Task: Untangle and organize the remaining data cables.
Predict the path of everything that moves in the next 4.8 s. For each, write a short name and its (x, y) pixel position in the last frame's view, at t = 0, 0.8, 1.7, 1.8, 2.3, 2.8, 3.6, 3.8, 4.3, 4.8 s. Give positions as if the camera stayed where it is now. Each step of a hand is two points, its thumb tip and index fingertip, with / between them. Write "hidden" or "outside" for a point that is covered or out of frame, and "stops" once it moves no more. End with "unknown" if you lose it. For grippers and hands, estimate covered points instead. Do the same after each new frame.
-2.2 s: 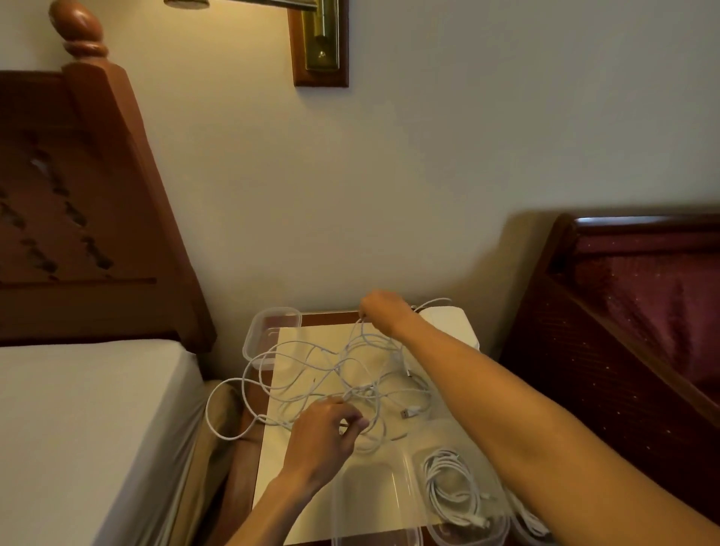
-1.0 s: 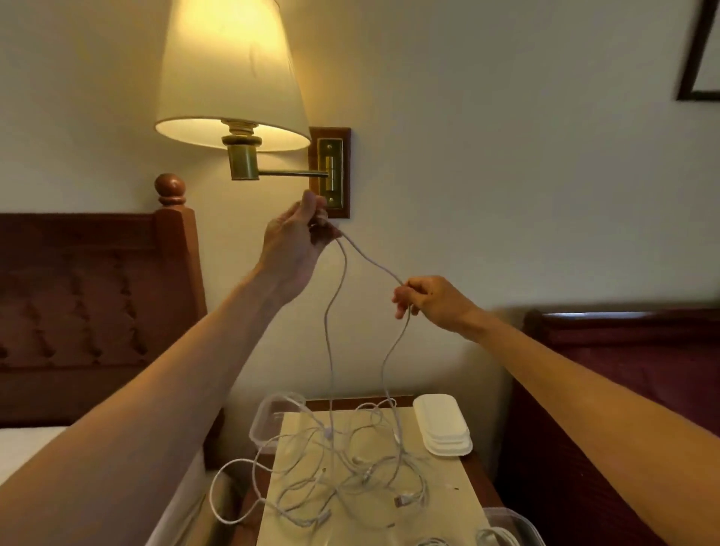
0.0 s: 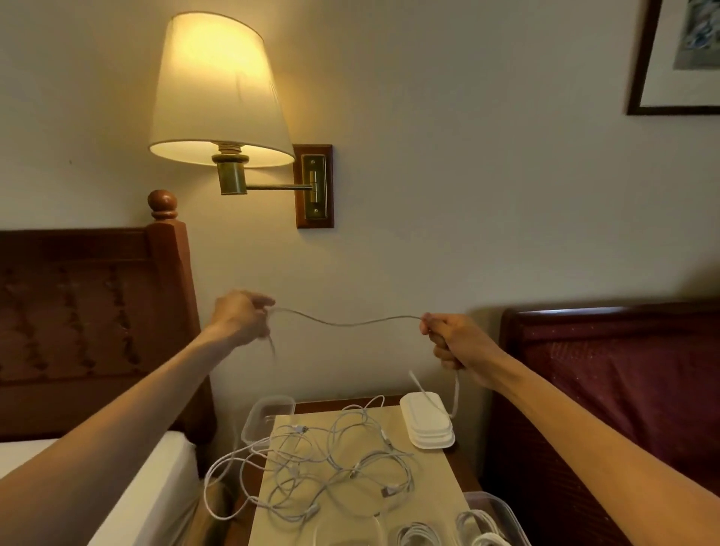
white data cable: (347, 324) (333, 279) (384, 312) (389, 315) (352, 307) (365, 289) (380, 319) (362, 322) (357, 314) (389, 265)
left hand: (266, 312)/(273, 299) (286, 256)/(292, 258) (397, 328)/(383, 356) (384, 301)/(378, 322) (344, 280)/(354, 306) (326, 302)/(333, 326) (373, 317)/(371, 326) (363, 292)/(344, 286) (353, 268)/(367, 296) (333, 331)/(329, 357)
right hand: (424, 312)/(421, 337) (381, 293)/(380, 317) (372, 278)/(358, 304) (374, 277)/(363, 308) (369, 274)/(365, 296) (390, 260)/(387, 267) (370, 287)/(357, 318) (371, 292)/(354, 326) (372, 276)/(365, 296) (412, 225)/(410, 242)

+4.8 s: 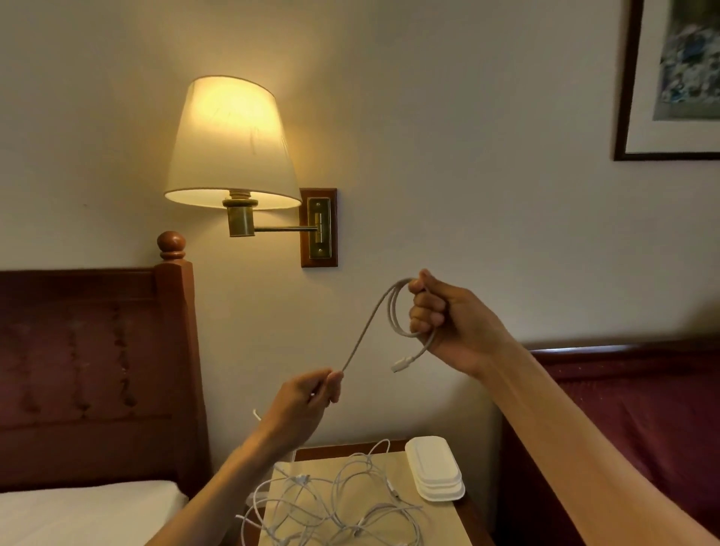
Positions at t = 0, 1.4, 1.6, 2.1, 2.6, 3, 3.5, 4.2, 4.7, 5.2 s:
white data cable: (397, 308) (404, 312) (401, 329) (373, 355) (377, 332) (393, 327) (370, 346) (377, 338) (391, 340) (369, 366)
left hand: (340, 375)/(337, 402) (323, 359)/(323, 381) (389, 392)/(372, 408) (374, 318)/(357, 325) (315, 330)/(314, 347) (369, 417)/(345, 441) (355, 317)/(345, 327) (289, 342)/(286, 363) (375, 408)/(352, 432) (356, 345)/(339, 347)
right hand: (419, 270)/(418, 288) (432, 279)/(430, 293) (408, 291)/(395, 316) (378, 310)/(362, 346) (401, 293)/(396, 309) (393, 289)/(381, 312) (364, 308)/(354, 340) (402, 297)/(398, 314) (382, 302)/(371, 329) (363, 332)/(360, 367)

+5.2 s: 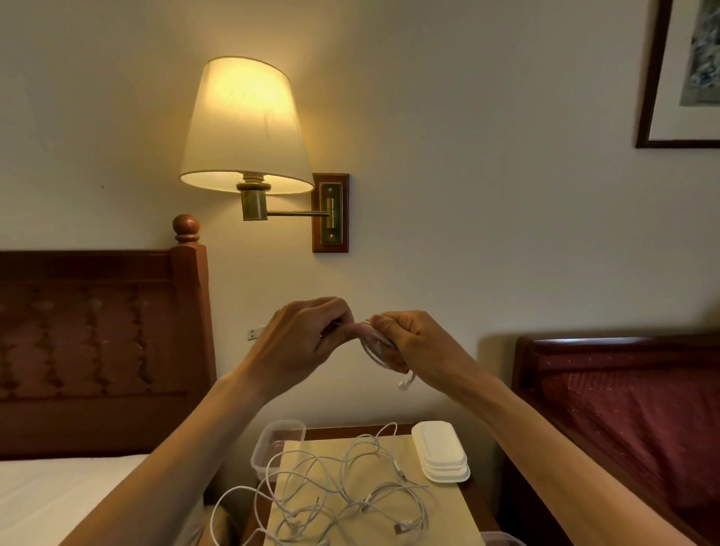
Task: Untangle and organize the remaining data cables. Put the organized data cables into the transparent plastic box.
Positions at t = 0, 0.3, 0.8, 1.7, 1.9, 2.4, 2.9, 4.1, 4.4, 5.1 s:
white data cable: (380, 347) (386, 338) (369, 332) (386, 333) (380, 332) (371, 335) (364, 329) (351, 346) (353, 346) (354, 395)
left hand: (368, 326)/(351, 329) (334, 323)/(341, 324) (348, 322)/(361, 317) (349, 348)/(364, 330) (345, 352)/(369, 321) (358, 369)/(367, 347) (340, 300)/(351, 340) (324, 316)/(335, 353) (321, 317)/(333, 348) (341, 390)/(367, 403)
right hand: (375, 314)/(371, 348) (394, 300)/(395, 330) (387, 302)/(384, 320) (400, 292)/(398, 316) (394, 292)/(391, 317) (386, 290)/(378, 319) (390, 305)/(371, 320) (362, 367)/(384, 320) (368, 367)/(379, 332) (377, 380)/(356, 383)

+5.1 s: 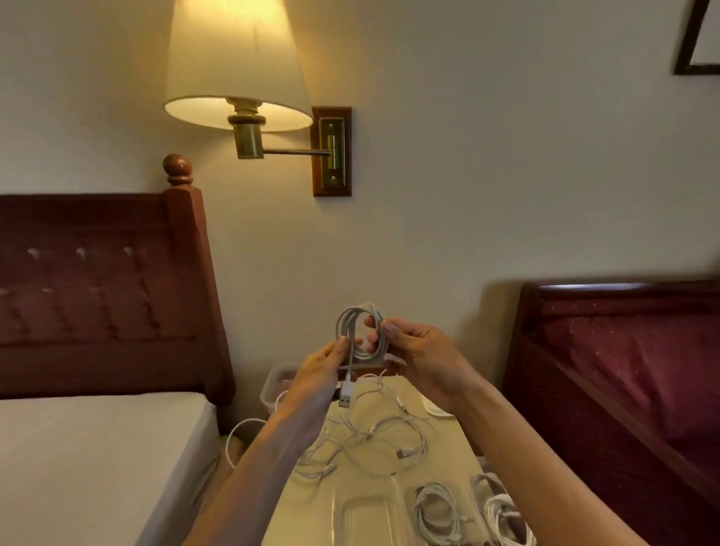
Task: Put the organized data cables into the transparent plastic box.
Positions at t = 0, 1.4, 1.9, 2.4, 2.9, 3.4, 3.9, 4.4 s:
white data cable: (361, 334) (349, 535) (350, 537) (356, 502) (356, 502) hidden hidden hidden
white data cable: (326, 433) (326, 433) (326, 433) (309, 401) (332, 304) (332, 261) (340, 254) (342, 248)
left hand: (346, 334)/(373, 347) outside/(315, 538) outside/(319, 538) (320, 426)/(327, 417) (330, 291)/(331, 296) (292, 251)/(302, 254) (316, 246)/(325, 247) (293, 243)/(303, 246)
right hand: (384, 324)/(362, 327) (358, 541)/(344, 514) (369, 526)/(348, 507) (368, 451)/(356, 452) (353, 352)/(361, 343) (394, 365)/(383, 352) (346, 306)/(360, 272) (374, 292)/(379, 301)

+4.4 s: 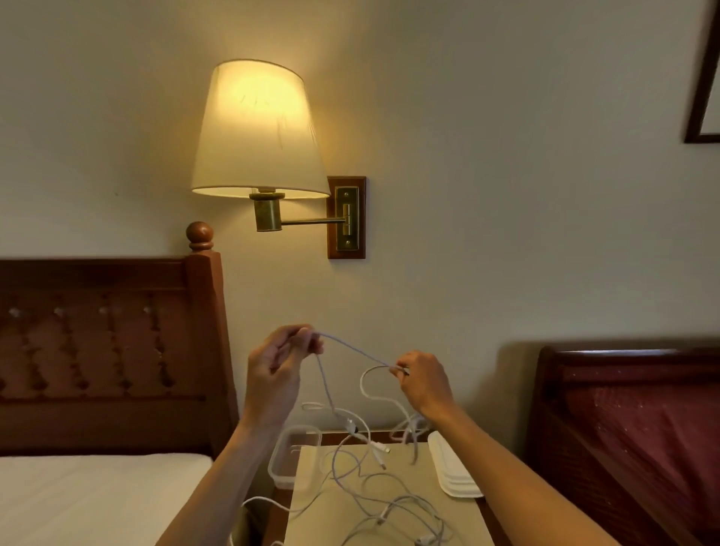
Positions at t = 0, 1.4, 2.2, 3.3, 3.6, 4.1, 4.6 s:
white data cable: (358, 351) (412, 384) (417, 347) (405, 339) (404, 323) (413, 331) (412, 336)
left hand: (308, 335)/(318, 335) (317, 358)/(324, 357) (391, 384)/(395, 402) (401, 428)/(403, 434) (381, 366)/(391, 384) (410, 327)/(406, 341) (403, 338)/(390, 359)
right hand: (387, 364)/(392, 373) (433, 366)/(422, 368) (456, 310)/(454, 338) (472, 279)/(464, 283) (468, 273)/(453, 280) (421, 316)/(408, 340) (434, 313)/(440, 327)

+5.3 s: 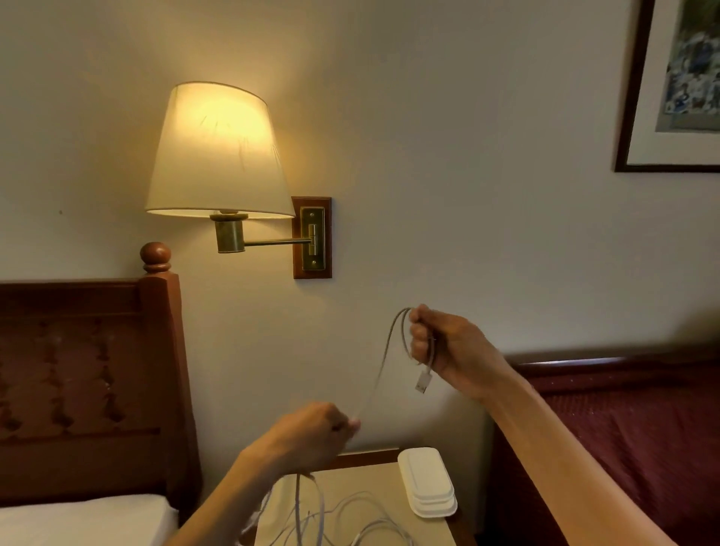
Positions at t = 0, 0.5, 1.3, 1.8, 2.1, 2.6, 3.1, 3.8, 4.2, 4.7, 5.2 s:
white data cable: (396, 338) (386, 383) (427, 316) (402, 375) (372, 375) (390, 339) (415, 347) (391, 330) (430, 328) (385, 383) (395, 364)
left hand: (362, 419)/(340, 452) (376, 368)/(365, 394) (320, 417)/(326, 423) (381, 366)/(365, 394) (348, 318)/(347, 343) (347, 349)/(349, 376) (398, 379)/(385, 401) (346, 350)/(351, 374) (408, 411)/(385, 437) (365, 357)/(361, 378) (327, 396)/(334, 410)
right hand: (418, 308)/(410, 324) (375, 358)/(372, 391) (454, 290)/(456, 301) (392, 336)/(383, 359) (385, 351)/(378, 375) (418, 309)/(415, 323) (402, 312)/(400, 337) (419, 298)/(417, 312) (424, 298)/(419, 324) (388, 352)/(386, 383) (417, 331)/(409, 344)

